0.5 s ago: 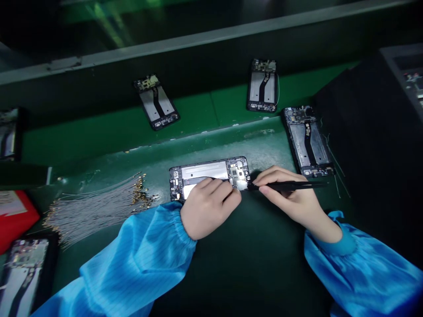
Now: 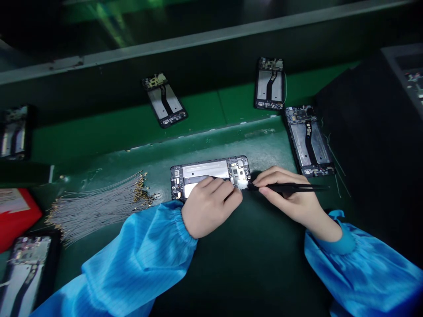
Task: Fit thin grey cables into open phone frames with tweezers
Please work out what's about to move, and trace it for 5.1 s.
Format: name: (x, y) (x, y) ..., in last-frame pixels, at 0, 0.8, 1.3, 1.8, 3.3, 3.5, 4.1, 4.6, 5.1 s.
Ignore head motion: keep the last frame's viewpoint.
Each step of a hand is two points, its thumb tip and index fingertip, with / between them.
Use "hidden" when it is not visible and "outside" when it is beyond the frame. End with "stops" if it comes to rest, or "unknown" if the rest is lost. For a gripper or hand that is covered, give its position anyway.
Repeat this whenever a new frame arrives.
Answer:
black tweezers: (289, 188) (281, 184) (243, 186) (239, 191) (224, 185) (224, 184) (220, 178) (210, 177) (209, 176)
open phone frame: (210, 177) (199, 194) (188, 187) (185, 187) (180, 191) (180, 192) (178, 194) (176, 195) (173, 196)
left hand: (234, 193)/(236, 193) (224, 199)/(227, 197) (214, 194)/(217, 195) (214, 194)/(224, 189) (213, 205)/(219, 204) (212, 206)/(219, 203) (209, 205)/(214, 207) (208, 205)/(213, 206) (207, 197)/(210, 200)
right hand: (261, 190)/(256, 188) (254, 188)/(249, 190) (241, 188)/(220, 167) (239, 190)/(216, 168) (229, 192)/(211, 163) (227, 193)/(211, 163) (221, 193)/(209, 159) (220, 191)/(196, 163) (218, 192)/(195, 162)

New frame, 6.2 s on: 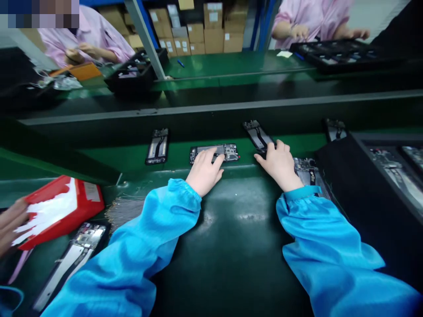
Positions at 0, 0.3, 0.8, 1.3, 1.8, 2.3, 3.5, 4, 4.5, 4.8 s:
black tweezers: (224, 215) (221, 222) (216, 235) (225, 203) (227, 205) (228, 205) hidden hidden hidden (273, 220)
open phone frame: (214, 154) (255, 140) stops
open phone frame: (259, 138) (259, 141) (228, 198) (227, 204) (227, 204) (226, 205) hidden hidden (212, 211) (215, 208)
left hand: (220, 172)/(224, 160) (193, 194)/(193, 185) (196, 203)/(196, 205) (199, 216)/(202, 217) (202, 216)/(201, 220) (202, 218)/(202, 223) (207, 217)/(205, 215) (102, 199)/(103, 206) (229, 230)/(227, 236) (229, 224)/(231, 226)
right hand: (256, 152)/(268, 145) (257, 152)/(269, 148) (223, 222)/(218, 214) (218, 206)/(211, 205) (216, 212)/(212, 209) (216, 211)/(212, 209) unknown

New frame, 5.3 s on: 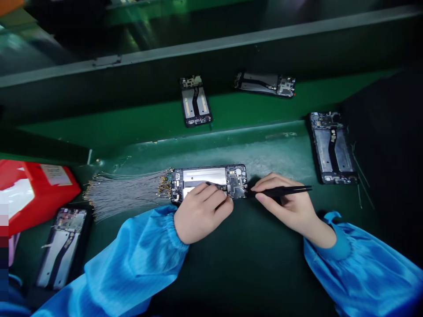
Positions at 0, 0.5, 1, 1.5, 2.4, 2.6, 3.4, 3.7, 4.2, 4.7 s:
black tweezers: (280, 190) (279, 192) (280, 215) (252, 185) (246, 189) (244, 187) (238, 182) (238, 180) (234, 176) (231, 176)
open phone frame: (210, 184) (208, 184) (209, 186) (208, 191) (209, 185) (209, 185) (207, 185) (208, 185) (201, 187) (199, 186)
left hand: (227, 201)/(229, 201) (227, 200)/(229, 201) (229, 201)/(229, 202) (228, 194)/(230, 194) (228, 207)/(239, 201) (228, 207)/(238, 201) (221, 202)/(231, 199) (220, 202)/(229, 199) (217, 199)/(227, 200) (217, 199)/(225, 202)
right hand: (258, 196)/(254, 192) (257, 197)/(254, 194) (254, 208)/(250, 208) (253, 188)/(235, 178) (245, 191)/(229, 168) (245, 192)/(227, 168) (242, 191)/(227, 167) (239, 191)/(226, 166) (235, 190)/(223, 164) (234, 188)/(220, 162)

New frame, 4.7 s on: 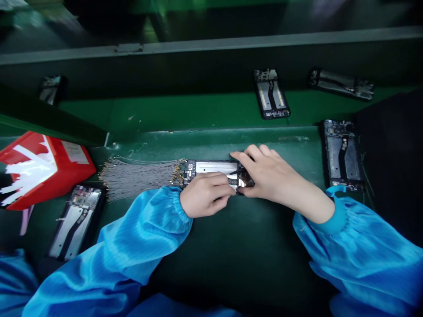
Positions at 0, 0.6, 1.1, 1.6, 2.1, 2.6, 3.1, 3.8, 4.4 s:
black tweezers: (242, 173) (235, 172) (240, 173) (235, 187) (230, 199) (236, 180) (252, 169) stops
open phone frame: (219, 175) (216, 177) (217, 178) (217, 106) stops
open phone frame with yellow strips: (271, 93) (271, 93) (271, 93) (287, 94) (243, 160) (260, 165) (260, 164) (257, 163) (256, 164)
left hand: (228, 192)/(235, 196) (229, 187)/(230, 190) (233, 207)/(234, 203) (219, 169)/(222, 151) (194, 159)/(192, 162) (213, 174)/(218, 172) (222, 181)/(222, 184) (223, 181)/(219, 185) (222, 183)/(220, 188)
right hand: (243, 184)/(232, 157) (241, 185)/(229, 162) (241, 179)/(232, 156) (279, 115)/(297, 107) (228, 191)/(228, 178) (227, 175)/(231, 169) (240, 176)/(237, 171) (238, 176)/(235, 174) (236, 175)/(234, 174)

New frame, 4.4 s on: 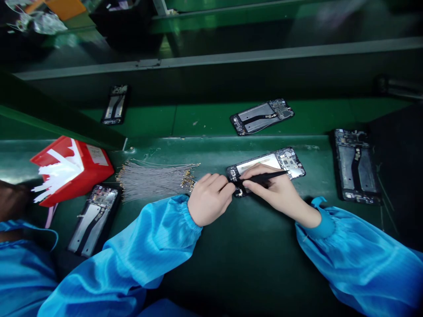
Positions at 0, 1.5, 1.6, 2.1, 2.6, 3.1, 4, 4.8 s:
black tweezers: (263, 177) (261, 181) (260, 184) (261, 180) (260, 189) (260, 183) (333, 156) (308, 198)
open phone frame with yellow strips: (266, 172) (267, 173) (267, 173) (267, 173) (269, 172) (267, 171) (267, 173) (234, 186)
left hand: (230, 189)/(228, 194) (231, 188)/(228, 192) (231, 188)/(228, 192) (230, 187)/(228, 191) (231, 188)/(228, 191) (230, 187)/(228, 190) (234, 203)/(237, 205) (251, 199)/(247, 203)
right hand: (244, 182)/(242, 180) (244, 185)/(242, 184) (244, 187)/(242, 186) (244, 184)/(242, 184) (244, 189)/(241, 190) (244, 187)/(242, 185) (305, 156)/(305, 156) (282, 197)/(283, 194)

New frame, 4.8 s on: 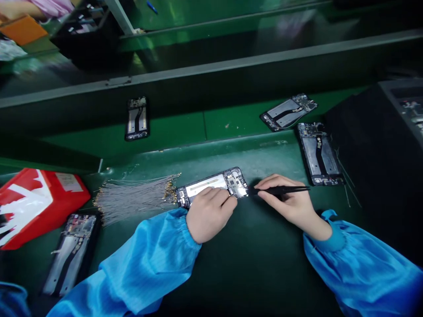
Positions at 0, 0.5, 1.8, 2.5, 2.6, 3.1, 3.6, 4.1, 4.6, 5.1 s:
black tweezers: (281, 190) (280, 189) (281, 198) (282, 193) (281, 194) (281, 195) (280, 196) (276, 198) (251, 183) (246, 186)
open phone frame with yellow strips: (212, 190) (213, 189) (212, 190) (212, 190) (212, 189) (212, 189) (212, 189) (211, 187) (213, 182) (214, 181)
left hand: (234, 200)/(231, 205) (233, 200)/(231, 205) (234, 201)/(233, 206) (232, 201)/(232, 204) (231, 201)/(233, 204) (231, 202)/(233, 204) (232, 202)/(233, 204) (233, 197)/(232, 200) (234, 189)/(234, 190) (237, 197)/(238, 197)

